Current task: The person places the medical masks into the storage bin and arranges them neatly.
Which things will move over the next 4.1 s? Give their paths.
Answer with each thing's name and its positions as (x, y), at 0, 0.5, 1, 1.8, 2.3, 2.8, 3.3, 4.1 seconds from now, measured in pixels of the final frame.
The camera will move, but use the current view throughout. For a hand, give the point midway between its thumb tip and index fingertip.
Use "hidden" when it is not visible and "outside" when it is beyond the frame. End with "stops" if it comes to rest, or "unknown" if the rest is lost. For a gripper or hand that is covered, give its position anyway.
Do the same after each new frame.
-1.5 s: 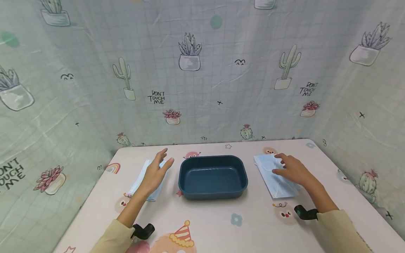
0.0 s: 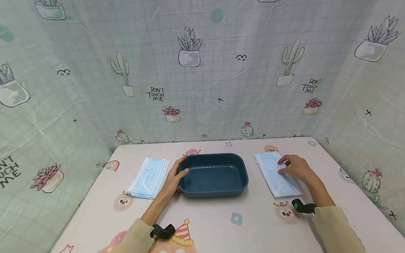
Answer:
light blue medical mask: (278, 174) (279, 175) (278, 174) (278, 172) (280, 168) (280, 166) (279, 163) (275, 162)
right hand: (279, 169) (280, 167) (279, 166) (280, 163) (281, 158) (281, 155) (281, 152) (277, 150)

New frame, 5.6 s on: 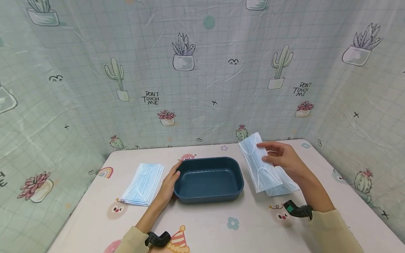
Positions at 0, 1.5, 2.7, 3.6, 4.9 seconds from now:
light blue medical mask: (260, 163) (221, 161) (209, 179) (206, 184) (207, 184)
right hand: (259, 152) (214, 151) (201, 174) (199, 179) (201, 176)

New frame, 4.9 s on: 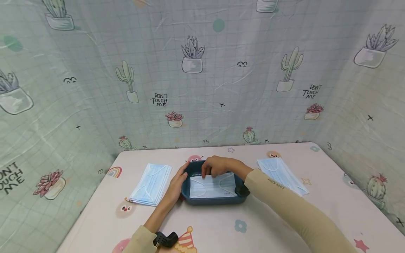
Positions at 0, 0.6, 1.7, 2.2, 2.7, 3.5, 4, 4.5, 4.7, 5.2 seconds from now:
right hand: (208, 178) (206, 179) (225, 164) (257, 162) (277, 162) (283, 170) stops

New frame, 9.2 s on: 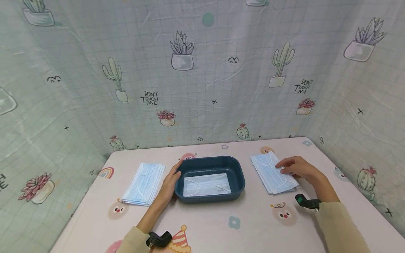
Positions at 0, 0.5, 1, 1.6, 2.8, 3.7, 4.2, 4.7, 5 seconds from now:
light blue medical mask: (275, 172) (275, 172) (276, 170) (278, 167) (279, 161) (278, 159) stops
right hand: (278, 170) (278, 167) (277, 164) (278, 159) (279, 153) stops

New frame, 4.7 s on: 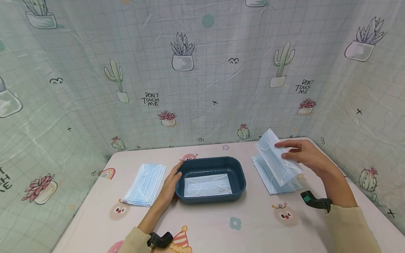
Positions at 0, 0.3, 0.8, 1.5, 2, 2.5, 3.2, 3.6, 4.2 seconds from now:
light blue medical mask: (278, 158) (278, 158) (277, 157) (274, 157) (272, 156) (270, 155) (268, 154) (265, 155) (257, 157)
right hand: (279, 151) (279, 151) (278, 151) (274, 151) (272, 150) (271, 149) (269, 149) (267, 150) (257, 153)

